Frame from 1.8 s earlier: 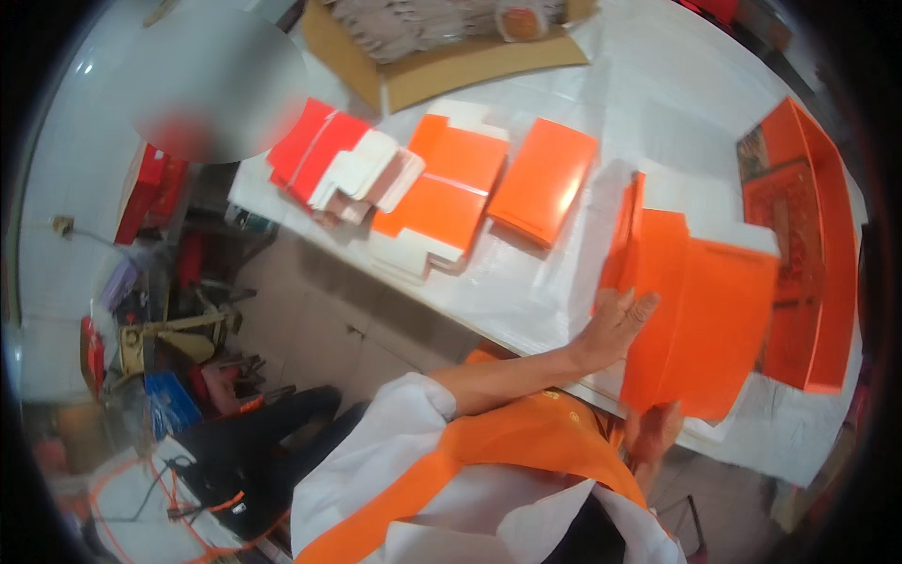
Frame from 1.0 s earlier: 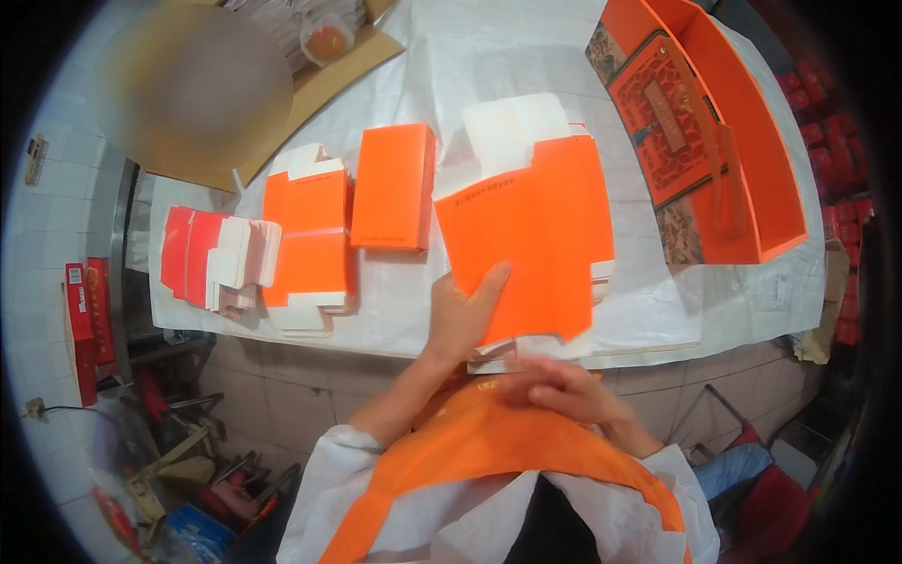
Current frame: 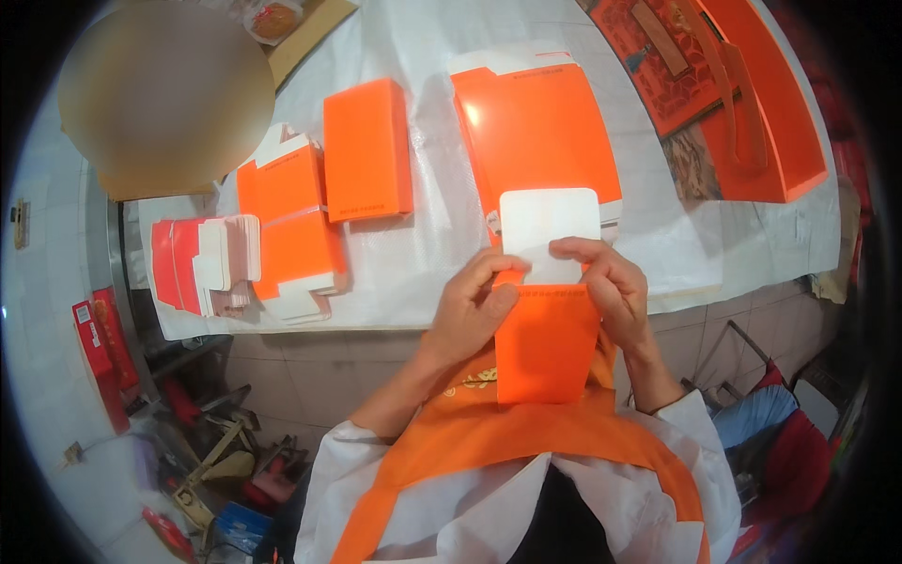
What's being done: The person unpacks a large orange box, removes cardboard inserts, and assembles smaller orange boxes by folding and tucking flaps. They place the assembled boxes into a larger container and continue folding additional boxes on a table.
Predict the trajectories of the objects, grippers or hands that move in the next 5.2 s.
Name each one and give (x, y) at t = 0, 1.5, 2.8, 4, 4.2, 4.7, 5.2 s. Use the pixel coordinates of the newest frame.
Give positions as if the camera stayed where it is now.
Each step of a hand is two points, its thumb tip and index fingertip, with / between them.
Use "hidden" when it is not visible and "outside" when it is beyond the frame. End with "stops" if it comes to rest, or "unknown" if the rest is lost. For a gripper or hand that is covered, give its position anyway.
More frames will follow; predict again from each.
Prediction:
small orange folding box: (545, 331) (546, 329) (313, 174) (388, 187) (381, 183) (537, 297) (513, 342)
wrapped mooncake: (275, 20) (275, 20) (275, 20) (386, 80) hidden hidden hidden
left hand: (512, 293)/(517, 266) (514, 276)/(524, 258) (276, 239)/(262, 227) (313, 248)/(310, 224) (311, 257)/(312, 230) (493, 344)/(473, 302) (473, 314)/(474, 293)
right hand: (585, 285)/(576, 287) (587, 268)/(566, 259) (295, 10)/outside (403, 97)/(402, 69) (473, 94)/(447, 72) (544, 249)/(520, 229) (536, 295)/(537, 297)

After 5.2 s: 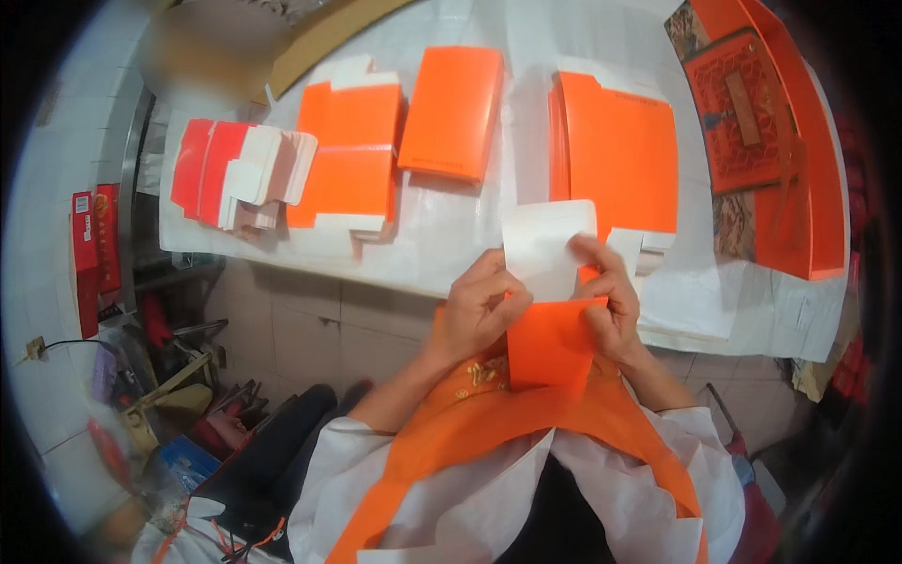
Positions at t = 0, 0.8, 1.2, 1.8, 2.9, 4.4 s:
small orange folding box: (551, 336) (557, 326) (557, 323) (563, 324) hidden (834, 246)
left hand: (519, 299)/(525, 279) (539, 290)/(544, 274) (536, 296)/(543, 275) (537, 302)/(538, 293) (530, 200)/(537, 181) (789, 239)/(783, 207)
right hand: (585, 296)/(584, 298) (588, 287)/(585, 276) (595, 290)/(580, 278) (588, 319)/(590, 268) unknown

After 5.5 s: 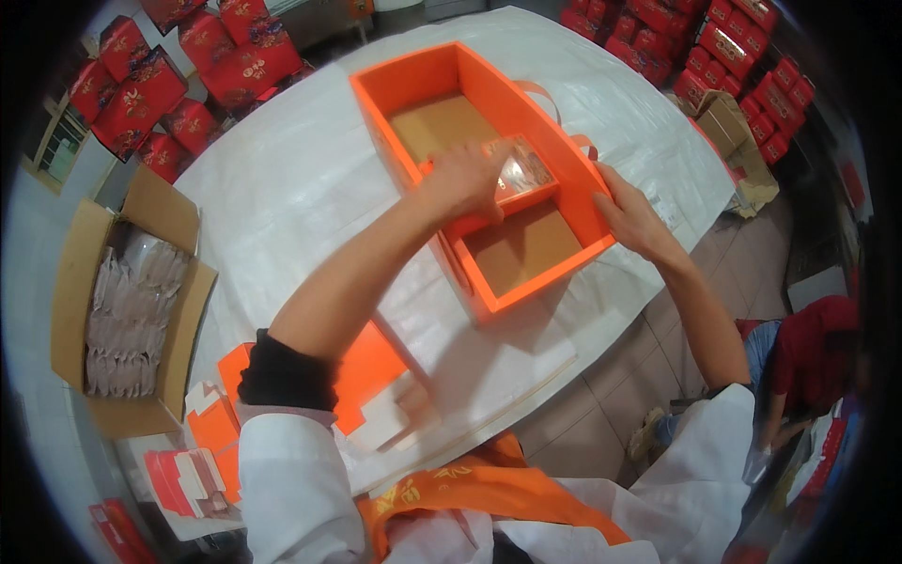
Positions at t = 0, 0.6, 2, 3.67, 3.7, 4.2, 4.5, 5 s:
small orange folding box: (496, 176) (452, 137) (444, 135) stops
small orange assembled box: (235, 369) (235, 369) (335, 372) (483, 199) (482, 198) (479, 175) (491, 176) (491, 176)
large orange gift box with handles: (482, 172) (477, 176) (412, 223) (479, 168) (477, 167) (486, 159) (493, 168) (493, 168)
left hand: (492, 214)/(508, 139) (458, 153)/(463, 108) (272, 371)/(307, 358) (482, 314)/(492, 294) (481, 314)/(491, 295) (484, 320)/(501, 292) (416, 376)/(405, 349) (270, 463)/(237, 456)
right hand: (600, 192)/(590, 166) (593, 188)/(585, 160) (386, 336)/(381, 269) (533, 214)/(471, 168) (529, 213)/(469, 171) (515, 185)/(489, 149) (488, 302)/(451, 284) (389, 338)/(367, 307)

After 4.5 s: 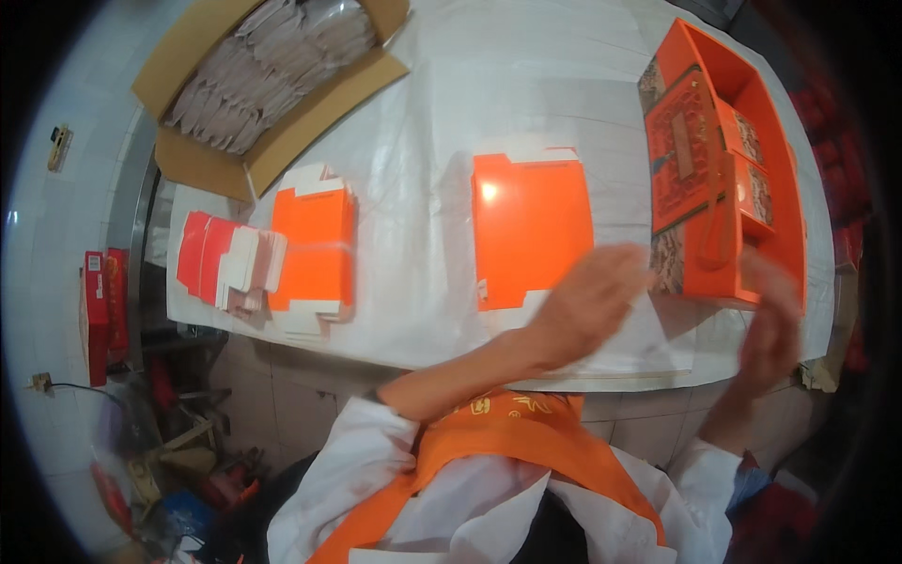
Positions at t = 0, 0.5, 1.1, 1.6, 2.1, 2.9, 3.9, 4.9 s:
small orange folding box: (738, 134) (738, 134) (738, 134) (738, 134) (738, 134) (738, 134) (738, 134) (851, 204)
small orange assembled box: (751, 190) (751, 190) (751, 190) (751, 190) (751, 190) (751, 190) (751, 190) (856, 252)
large orange gift box with handles: (719, 169) (719, 169) (719, 169) (719, 169) (719, 169) (719, 169) (719, 169) (829, 230)
small orange folding box: (531, 226) (531, 226) (531, 226) (531, 226) (515, 231) (557, 270) (428, 268) (432, 245)
left hand: (613, 299)/(640, 271) (354, 296)/(319, 271) (216, 272)/(204, 266) (477, 269)/(456, 229) (482, 234)/(483, 226) (502, 290)/(511, 296) (396, 279)/(393, 259) (462, 263)/(427, 238)
right hand: (753, 290)/(750, 259) (577, 244)/(579, 202) (543, 235)/(537, 199) (553, 253)/(576, 207) (550, 271)/(562, 233) (578, 328)/(543, 302) (703, 319)/(749, 288) (838, 306)/(848, 304)

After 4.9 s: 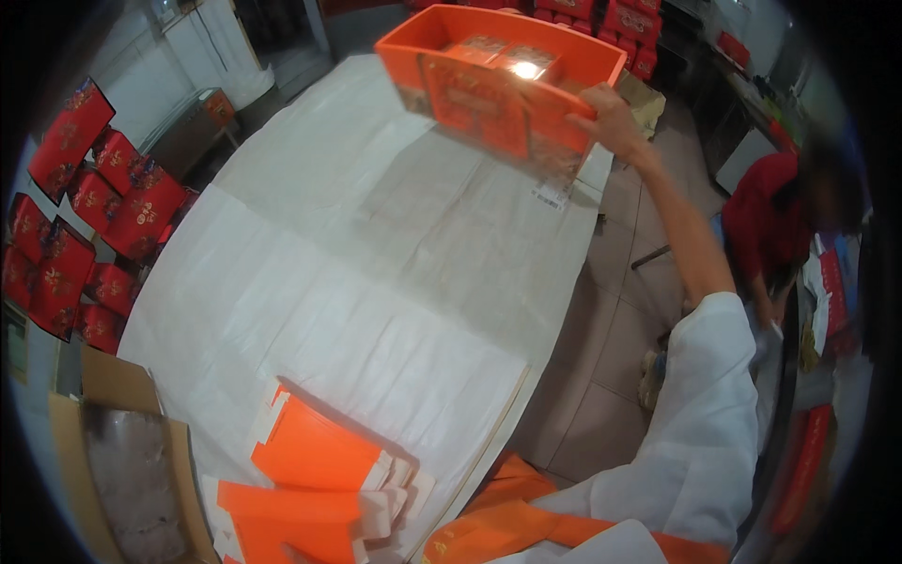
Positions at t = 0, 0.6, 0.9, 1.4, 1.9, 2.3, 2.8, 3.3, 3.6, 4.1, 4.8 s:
large orange gift box with handles: (500, 92) (530, 94) stops
small orange folding box: (293, 522) (312, 508) (401, 488) (416, 555) (399, 561) (396, 553) (398, 544) (422, 540) (423, 548) (292, 528) (296, 515)
left hand: (312, 517)/(292, 515) (339, 497)/(307, 497) (379, 512)/(337, 501) (400, 553)/(379, 530) (377, 550)/(370, 544) (378, 535)/(359, 531) (374, 538)/(370, 529) (396, 527)/(384, 525) (396, 535)/(376, 525) (284, 553)/(273, 547) outside
right hand: (573, 118)/(578, 99) (579, 123)/(586, 99) (413, 458)/(384, 404) (398, 537)/(374, 532) (399, 522)/(360, 489) (399, 518)/(374, 511) (400, 503)/(381, 506) (413, 496)/(406, 503) (407, 510)/(391, 520) (172, 448)/(147, 439) (95, 384)/(92, 370)

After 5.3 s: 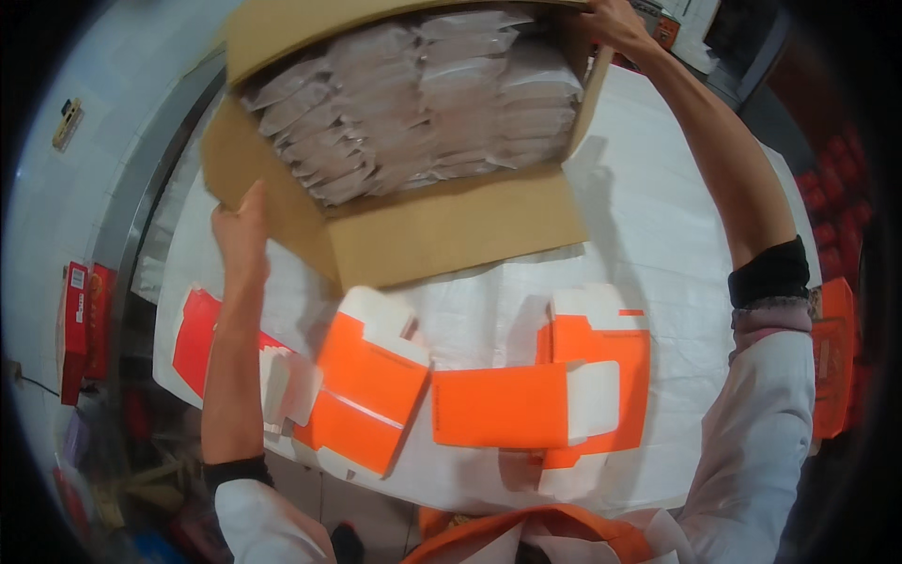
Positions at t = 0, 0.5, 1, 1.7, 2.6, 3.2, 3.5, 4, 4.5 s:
brown cardboard carton of packets: (411, 116) (660, 144) (712, 194) (712, 194) (676, 159) (558, 138) (546, 128) (538, 154) (538, 154)
left hand: (266, 177)/(265, 174) (510, 121)/(493, 111) unknown
right hand: (583, 18)/(587, 19) (787, 174)/(787, 171) (704, 385)/(718, 361) (584, 496)/(601, 481) (728, 250)/(727, 244) (671, 221)/(665, 212) (653, 208)/(655, 189) (664, 166)/(678, 146) (668, 156)/(676, 136)

